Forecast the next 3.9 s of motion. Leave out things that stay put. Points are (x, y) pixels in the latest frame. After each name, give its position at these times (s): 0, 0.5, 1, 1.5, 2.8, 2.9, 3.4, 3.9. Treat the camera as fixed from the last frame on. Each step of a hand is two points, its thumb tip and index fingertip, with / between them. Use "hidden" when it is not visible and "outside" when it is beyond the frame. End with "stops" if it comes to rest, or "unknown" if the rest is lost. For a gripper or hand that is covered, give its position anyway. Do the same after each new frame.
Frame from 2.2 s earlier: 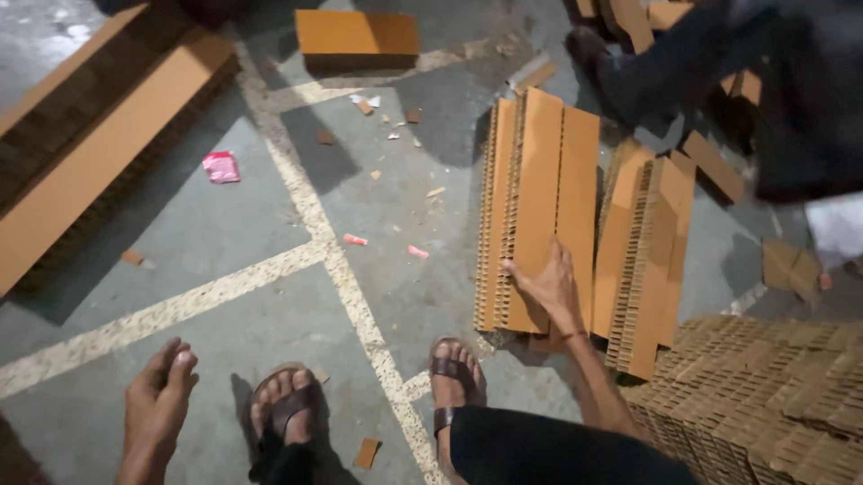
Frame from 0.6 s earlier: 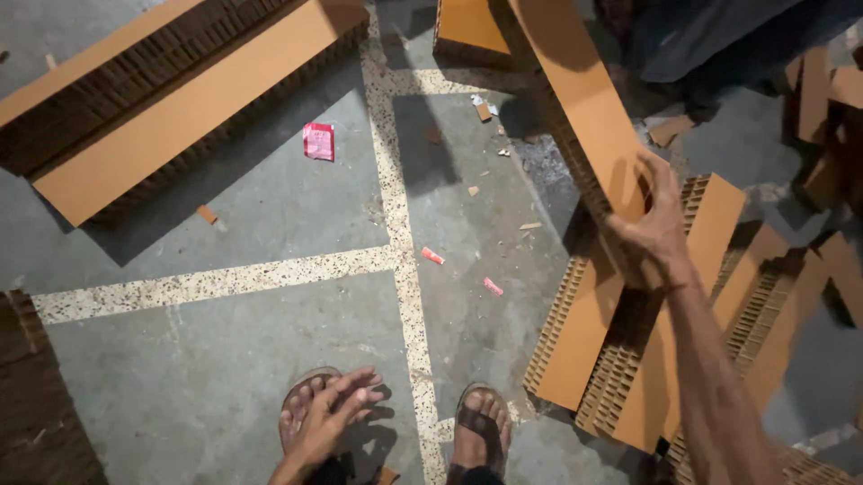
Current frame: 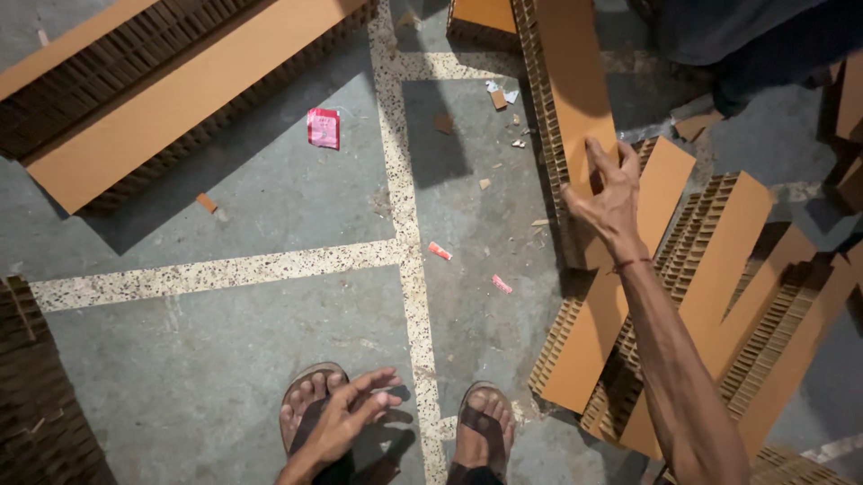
long honeycomb cardboard strip: (569, 108) (557, 111) (547, 137) (489, 341) (422, 254) (421, 253) (406, 251) (398, 307)
left hand: (384, 396)/(392, 374) (381, 395)/(390, 373) (374, 391)/(383, 368) (371, 324)/(329, 278) (384, 417)/(374, 385) (382, 417)/(373, 385) (368, 370)/(359, 345) (352, 313)/(345, 295)
right hand: (566, 190)/(592, 138) (543, 193)/(565, 140) (541, 211)/(569, 161) (536, 440)/(532, 369) (523, 342)/(494, 296) (521, 339)/(491, 292) (509, 345)/(476, 297) (444, 416)/(437, 347)

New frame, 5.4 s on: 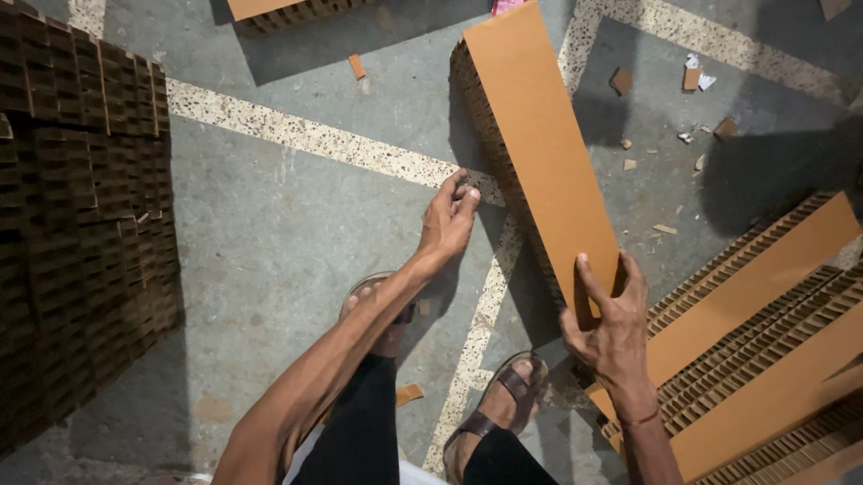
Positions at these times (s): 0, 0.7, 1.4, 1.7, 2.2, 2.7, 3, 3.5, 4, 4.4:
long honeycomb cardboard strip: (546, 164) (540, 162) (525, 228) (516, 230) stops
short honeycomb cardboard block: (475, 110) (475, 110) (486, 117) (484, 126) stops
left hand: (475, 193)/(463, 171) (474, 189)/(462, 171) (484, 189)/(467, 163) (490, 199)/(466, 151) (492, 197)/(462, 153) (489, 195)/(459, 149) (489, 194)/(458, 148) (502, 203)/(462, 145) (501, 204)/(460, 149) (500, 206)/(465, 154)
right hand: (568, 313)/(583, 259) (563, 311)/(577, 257) (524, 337)/(528, 285) (500, 337)/(521, 283) (474, 333)/(529, 272) stops

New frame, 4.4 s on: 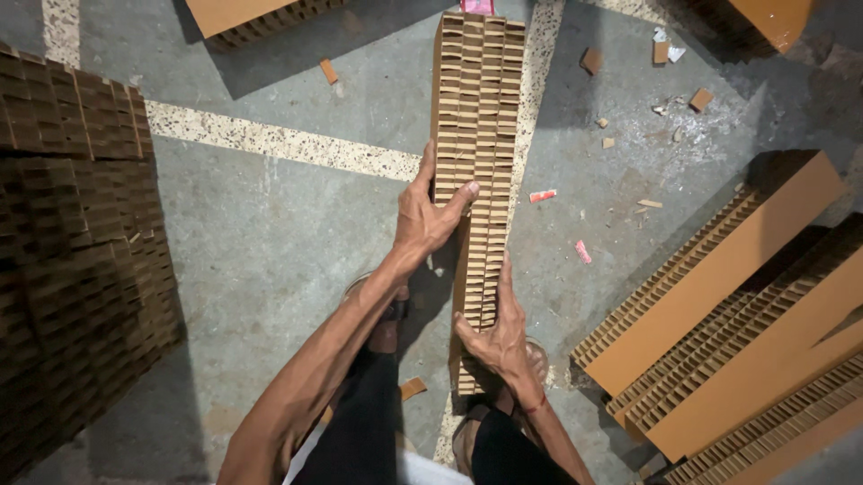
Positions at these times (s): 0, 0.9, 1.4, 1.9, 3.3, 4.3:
long honeycomb cardboard strip: (487, 207) (493, 228) (498, 225) (496, 215) stops
short honeycomb cardboard block: (457, 113) (533, 111) (557, 122) (558, 116) stops
left hand: (474, 188)/(438, 141) (478, 267)/(468, 242) (489, 273)/(466, 242) (494, 273)/(467, 228) (498, 275)/(469, 234) (499, 275)/(473, 235)
right hand: (459, 312)/(509, 250) (522, 290)/(524, 262) (524, 217)/(604, 174) (502, 185)/(589, 131) stops

